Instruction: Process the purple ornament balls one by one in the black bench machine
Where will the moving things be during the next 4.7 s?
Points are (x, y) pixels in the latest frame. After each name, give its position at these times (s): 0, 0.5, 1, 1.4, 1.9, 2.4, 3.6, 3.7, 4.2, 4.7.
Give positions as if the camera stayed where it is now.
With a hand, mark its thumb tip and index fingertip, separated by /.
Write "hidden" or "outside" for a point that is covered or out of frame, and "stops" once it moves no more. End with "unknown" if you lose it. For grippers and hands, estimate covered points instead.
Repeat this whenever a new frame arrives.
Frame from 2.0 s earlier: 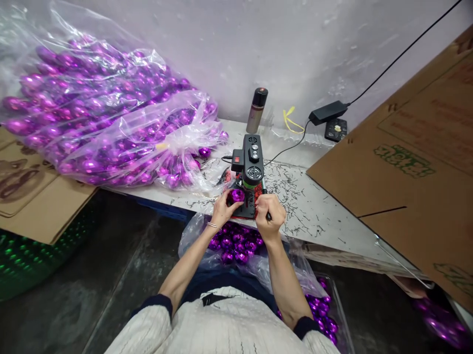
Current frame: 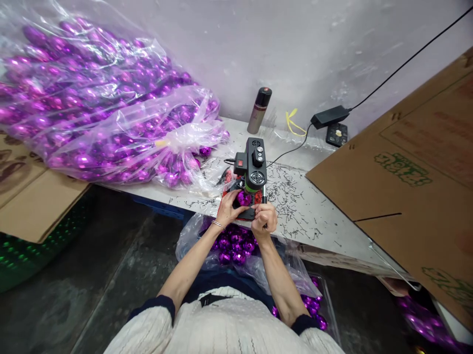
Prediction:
purple ornament ball: (245, 199) (243, 218) hidden hidden hidden hidden hidden hidden hidden hidden
purple ornament ball: (205, 151) (205, 151) (205, 151) (211, 149) (219, 190) (243, 197) stops
black machine lever handle: (265, 225) (278, 214) (272, 220) (270, 221) (274, 217) (277, 215) (267, 225) (267, 225) (265, 224) (273, 218)
left hand: (248, 207)/(242, 191) (244, 227)/(240, 208) (217, 170)/(218, 162) (215, 154)/(211, 152) (222, 192)/(218, 183) (245, 204)/(240, 190) stops
right hand: (261, 217)/(254, 219) (272, 195)/(263, 207) (267, 206)/(259, 215) (265, 207)/(258, 217) (267, 201)/(259, 211) (269, 198)/(262, 207) (263, 215)/(256, 219) (263, 216)/(256, 219) (264, 217)/(255, 219) (270, 205)/(261, 212)

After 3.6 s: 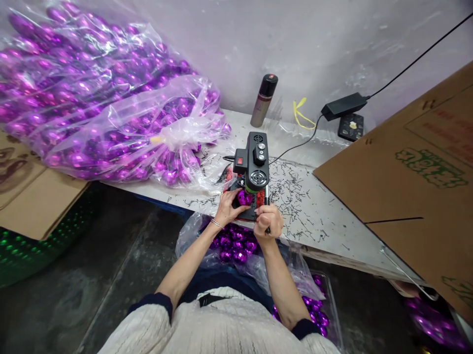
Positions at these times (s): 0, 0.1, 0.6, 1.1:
right hand: (263, 218)/(256, 222) (263, 219)/(256, 222) (264, 220)/(255, 221) (271, 209)/(261, 216)

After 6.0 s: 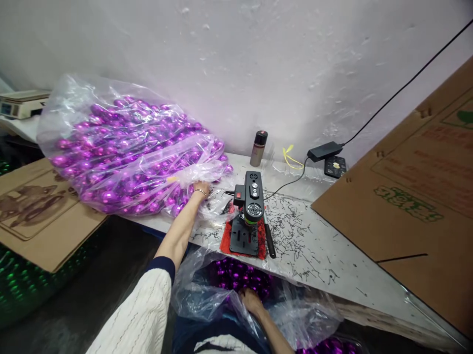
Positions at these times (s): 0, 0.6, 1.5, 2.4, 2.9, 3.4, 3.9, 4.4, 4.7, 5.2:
purple ornament ball: hidden (213, 207) (242, 228) (248, 231) (248, 232) (248, 233) (250, 288) hidden hidden hidden
purple ornament ball: hidden hidden (219, 193) (219, 193) (219, 193) (219, 193) (219, 193) (222, 192) (222, 210) (244, 229)
black machine lever handle: (271, 244) (271, 244) (271, 244) (273, 249) (269, 261) (262, 262) (272, 256) stops
left hand: (211, 187)/(211, 187) (209, 203)/(213, 202) (247, 235)/(240, 220) (252, 241)/(245, 222) (253, 242)/(246, 223) (253, 241)/(246, 222) (248, 299)/(251, 272) (228, 192)/(223, 184) (221, 207)/(220, 202) (249, 237)/(242, 221)
right hand: (241, 292)/(238, 295) (241, 294)/(239, 296) (245, 307)/(243, 302) (254, 243)/(259, 233) (261, 249)/(257, 253) (258, 250)/(254, 254) (265, 239)/(257, 246) stops

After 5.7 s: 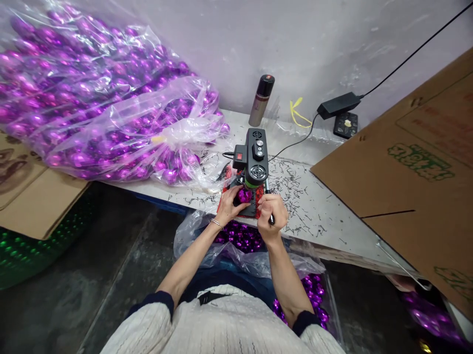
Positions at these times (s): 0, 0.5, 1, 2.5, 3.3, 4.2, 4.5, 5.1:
purple ornament ball: hidden hidden hidden (202, 155) (223, 191) (226, 187) (235, 190) (244, 195)
black machine lever handle: (271, 218) (266, 221) (262, 221) (269, 216) (272, 215) (277, 209) stops
left hand: (249, 204)/(243, 186) (249, 204)/(243, 187) (248, 202)/(243, 187) (211, 157)/(202, 147) (219, 186)/(220, 180) (228, 185)/(222, 180) (242, 194)/(232, 183) (251, 204)/(243, 188)
right hand: (264, 204)/(257, 210) (262, 211)/(255, 214) (259, 210)/(254, 216) (264, 201)/(256, 209) (266, 200)/(258, 209) (269, 191)/(263, 203) (268, 193)/(260, 202) (267, 196)/(260, 204)

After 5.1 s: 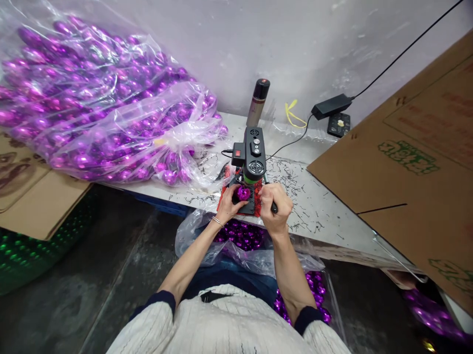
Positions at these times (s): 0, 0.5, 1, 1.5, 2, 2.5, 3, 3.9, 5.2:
purple ornament ball: hidden hidden hidden hidden hidden hidden hidden (234, 195) (243, 194)
black machine lever handle: (273, 206) (268, 213) (265, 217) (264, 217) (277, 201) (271, 211) (270, 213) (270, 211) (265, 215)
left hand: (251, 203)/(242, 187) (250, 201)/(244, 188) (249, 201)/(243, 188) (249, 200)/(243, 188) (248, 201)/(240, 188) (228, 202)/(235, 193) (195, 156)/(193, 152) (239, 200)/(232, 186) (248, 203)/(242, 186)
right hand: (265, 191)/(258, 199) (261, 200)/(255, 207) (261, 207)/(254, 210) (260, 207)/(254, 210) (269, 188)/(262, 199) (265, 196)/(258, 206) (264, 198)/(257, 207) (264, 196)/(257, 205) (260, 205)/(253, 208)

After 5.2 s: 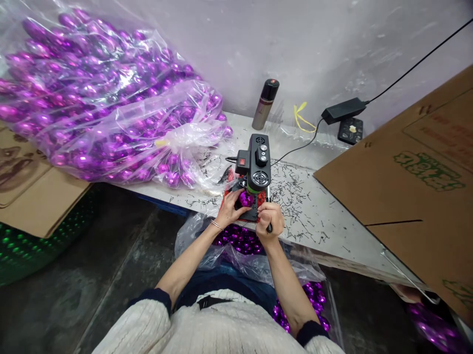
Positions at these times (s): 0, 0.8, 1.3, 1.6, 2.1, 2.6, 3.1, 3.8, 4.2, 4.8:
purple ornament ball: (246, 199) (246, 199) (242, 223) hidden hidden hidden hidden hidden hidden hidden
purple ornament ball: hidden hidden hidden hidden hidden (211, 157) (232, 193) (247, 199) stops
black machine lever handle: (269, 225) (261, 227) (280, 219) (275, 222) (273, 229) (272, 224) (282, 214) (278, 221) (273, 225) (268, 227)
left hand: (251, 208)/(245, 190) (250, 207)/(245, 190) (247, 236)/(241, 211) (239, 239)/(239, 226) unknown
right hand: (264, 214)/(257, 217) (260, 216)/(254, 221) (273, 199)/(265, 212) (268, 206)/(260, 215) (267, 212)/(261, 221) (267, 209)/(259, 219) (273, 196)/(266, 208) (269, 204)/(261, 211) (266, 210)/(259, 216) (265, 216)/(257, 219)

